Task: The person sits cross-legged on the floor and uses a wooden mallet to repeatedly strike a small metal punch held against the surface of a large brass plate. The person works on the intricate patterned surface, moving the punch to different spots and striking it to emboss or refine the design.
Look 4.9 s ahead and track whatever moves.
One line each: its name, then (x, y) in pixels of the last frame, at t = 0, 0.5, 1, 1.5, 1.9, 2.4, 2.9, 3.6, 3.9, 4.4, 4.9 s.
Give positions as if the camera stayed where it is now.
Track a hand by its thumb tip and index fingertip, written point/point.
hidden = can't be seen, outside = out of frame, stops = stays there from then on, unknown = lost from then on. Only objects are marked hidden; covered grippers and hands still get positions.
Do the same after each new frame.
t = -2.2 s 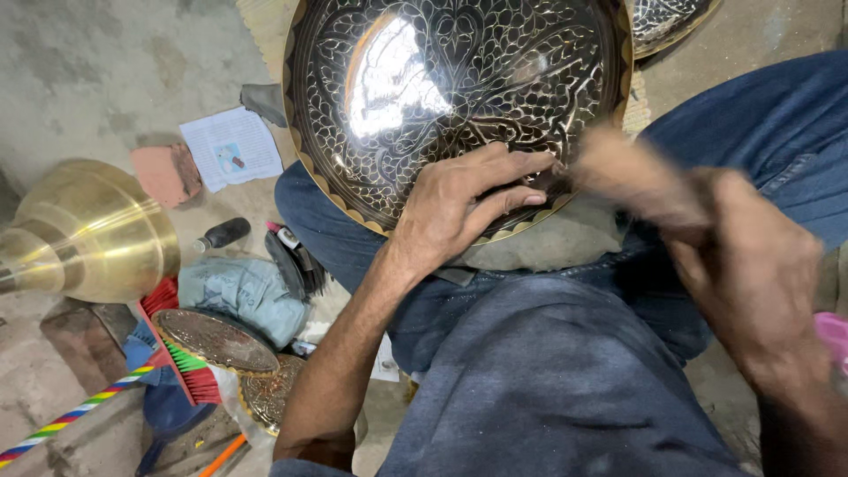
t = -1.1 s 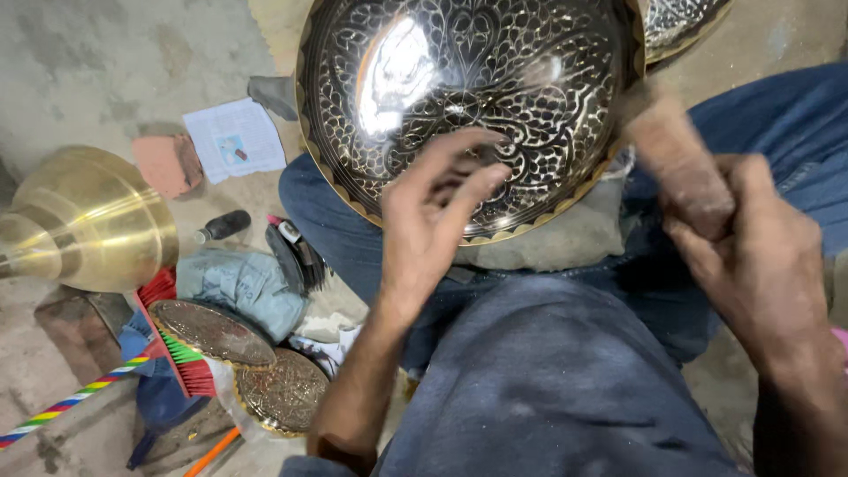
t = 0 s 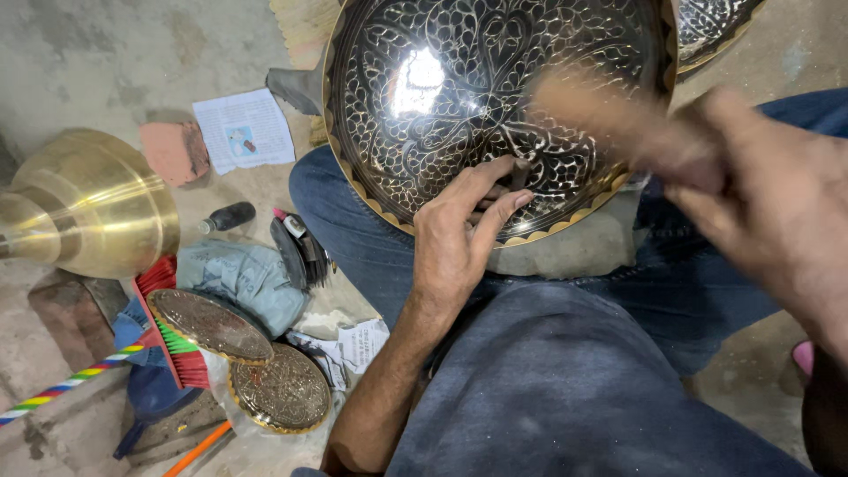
wooden mallet stick: (643, 133) (652, 120) (628, 182) (643, 158) (644, 158) (629, 177) (639, 168) (607, 172) (610, 175) (645, 148) (624, 181)
small metal punch: (518, 174) (520, 175) (518, 179) (521, 176) (518, 175) (516, 176) (505, 176) (501, 174) (502, 179) (524, 178) (514, 178)
left hand: (525, 198)/(515, 161) (522, 200)/(511, 162) (520, 200)/(514, 159) (522, 204)/(513, 165) (527, 198)/(513, 161) (521, 198)/(512, 160) (511, 201)/(502, 162) (508, 193)/(497, 159) (519, 194)/(504, 157) (530, 198)/(520, 161) (525, 194)/(520, 155)
right hand: (674, 189)/(697, 142) (669, 203)/(705, 162) (675, 219)/(691, 180) (663, 227)/(693, 186) (675, 208)/(694, 157) (677, 222)/(685, 177) (671, 226)/(685, 175) (644, 213)/(664, 178) (647, 214)/(664, 176) (680, 193)/(692, 143) (676, 215)/(691, 181)

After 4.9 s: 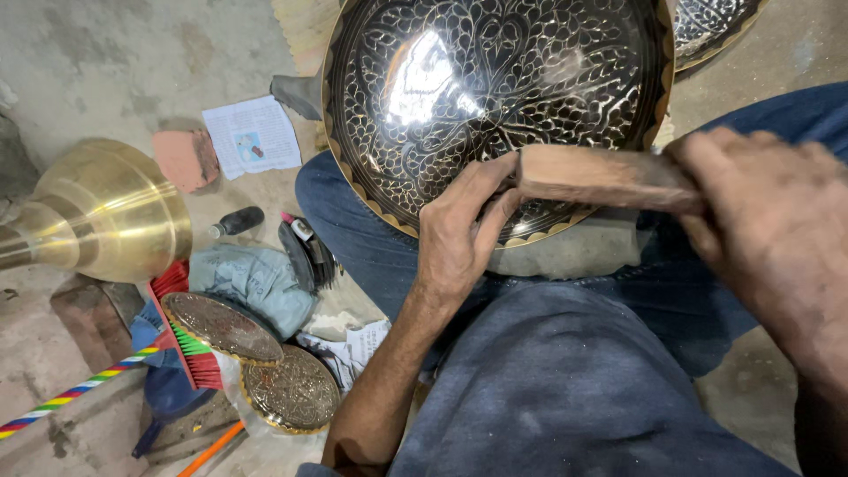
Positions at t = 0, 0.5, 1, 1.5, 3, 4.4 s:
wooden mallet stick: (623, 179) (631, 174) (661, 144) (622, 179) (658, 177) (681, 137)
small metal punch: (511, 178) (518, 174) (525, 171) (518, 177) (533, 177) (515, 173)
right hand: (676, 212)/(690, 177) (677, 208)/(692, 163) (664, 211)/(701, 163) (665, 213)/(682, 178) (655, 226)/(692, 183) (646, 197)/(704, 164)

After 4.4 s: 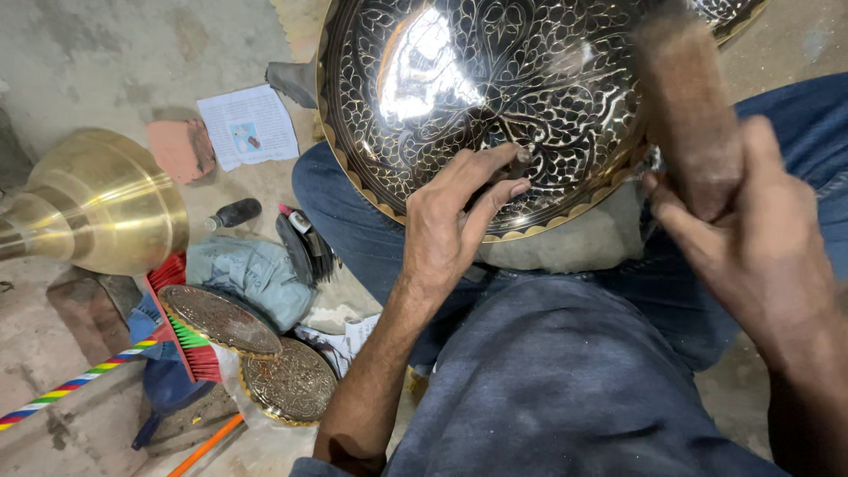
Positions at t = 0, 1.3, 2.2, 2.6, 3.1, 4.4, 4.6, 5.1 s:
wooden mallet stick: (692, 126) (621, 181) (635, 141) (682, 113) (666, 132) (646, 158) (640, 166) (611, 187)
right hand: (653, 188)/(715, 154) (659, 218)/(681, 183) (650, 200)/(681, 144) (644, 168)/(696, 134) (649, 202)/(697, 166) (639, 227)/(678, 198) (640, 229)/(677, 188) (654, 239)/(682, 204)

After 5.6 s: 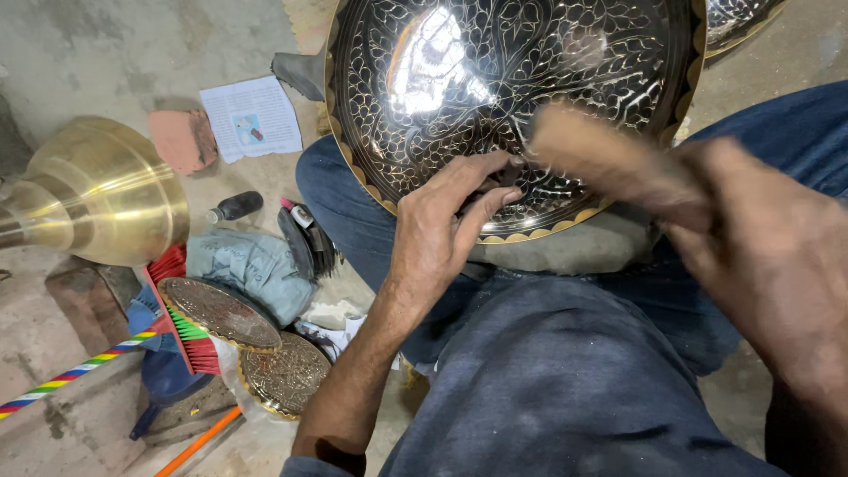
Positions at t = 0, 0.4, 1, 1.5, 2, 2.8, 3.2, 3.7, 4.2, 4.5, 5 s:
wooden mallet stick: (632, 170) (608, 187) (609, 191) (663, 104) (647, 102) (676, 127) (659, 157) (684, 124) (637, 182) (682, 142) (724, 127)
small metal punch: (510, 171) (504, 175) (509, 178) (490, 168) (522, 165) (531, 166) (531, 167) (534, 170) (533, 175) (537, 174) (470, 176)
left hand: (508, 194)/(504, 156) (507, 197)/(501, 158) (509, 199)/(504, 161) (494, 194)/(482, 158) (530, 187)/(516, 151) (530, 191)/(524, 152) (529, 192)/(524, 154) (532, 193)/(528, 157) (532, 197)/(528, 157) (531, 197)/(529, 157) (493, 187)/(485, 152)
right hand: (656, 209)/(674, 157) (652, 236)/(679, 206) (655, 238)/(681, 205) (636, 176)/(698, 143) (669, 165)/(711, 94) (679, 204)/(721, 156) (678, 216)/(710, 174) (682, 206)/(712, 170) (682, 229)/(703, 200) (683, 224)/(716, 183) (713, 201)/(752, 154)

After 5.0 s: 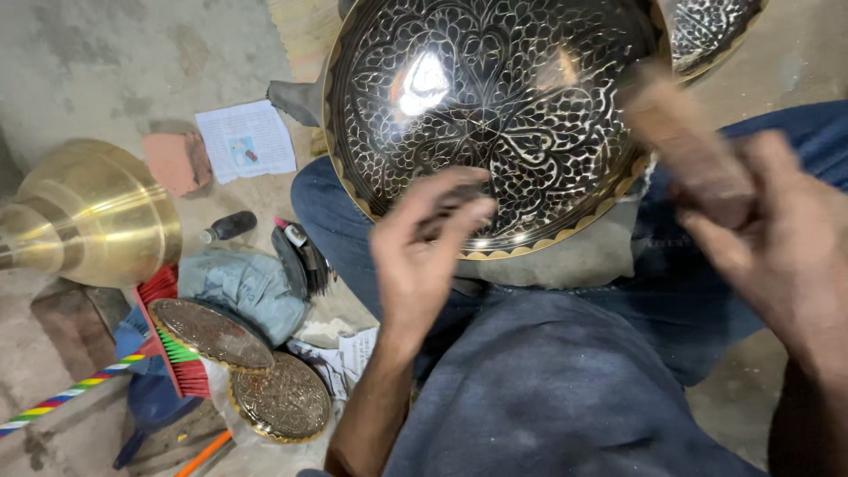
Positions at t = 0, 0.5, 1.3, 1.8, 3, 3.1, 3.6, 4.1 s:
wooden mallet stick: (692, 152) (702, 144) (707, 337) (604, 345) (604, 345) (604, 345) (604, 345) (625, 300)
small metal punch: (461, 197) (430, 210) (463, 311) (503, 359) (507, 298) (504, 300) (489, 298) (427, 151)
left hand: (483, 207)/(475, 174) (455, 218)/(436, 187) (486, 323)/(468, 295) (527, 373)/(514, 341) (528, 312)/(518, 285) (526, 308)/(514, 281) (508, 305)/(498, 282) (456, 161)/(433, 132)
right hand: (690, 218)/(723, 174) (652, 170)/(670, 155) (667, 269)/(712, 251) (738, 374)/(782, 308) (541, 146)/(579, 87) (547, 155)/(587, 95) (636, 236)/(685, 188) (645, 300)/(684, 251)

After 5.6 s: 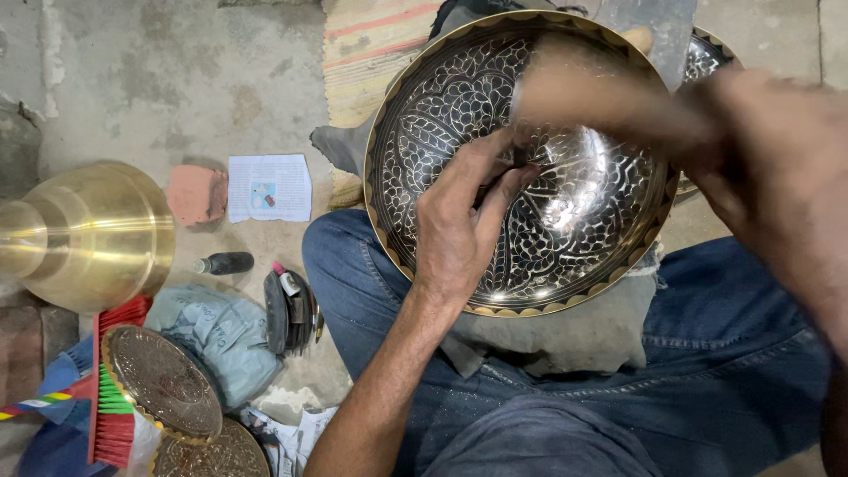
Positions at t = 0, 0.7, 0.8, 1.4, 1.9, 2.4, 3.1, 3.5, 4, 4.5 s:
wooden mallet stick: (629, 106) (633, 131) (633, 113) (613, 134) (713, 83) (778, 76) (612, 137) (609, 106) (607, 142) (610, 141)
right hand: (675, 154)/(692, 102) (680, 166)/(701, 128) (665, 167)/(688, 114) (691, 174)/(704, 133) (678, 176)/(674, 145) (731, 127)/(726, 130) (674, 175)/(694, 129) (674, 188)/(691, 149) (688, 187)/(701, 148) (688, 190)/(699, 158)

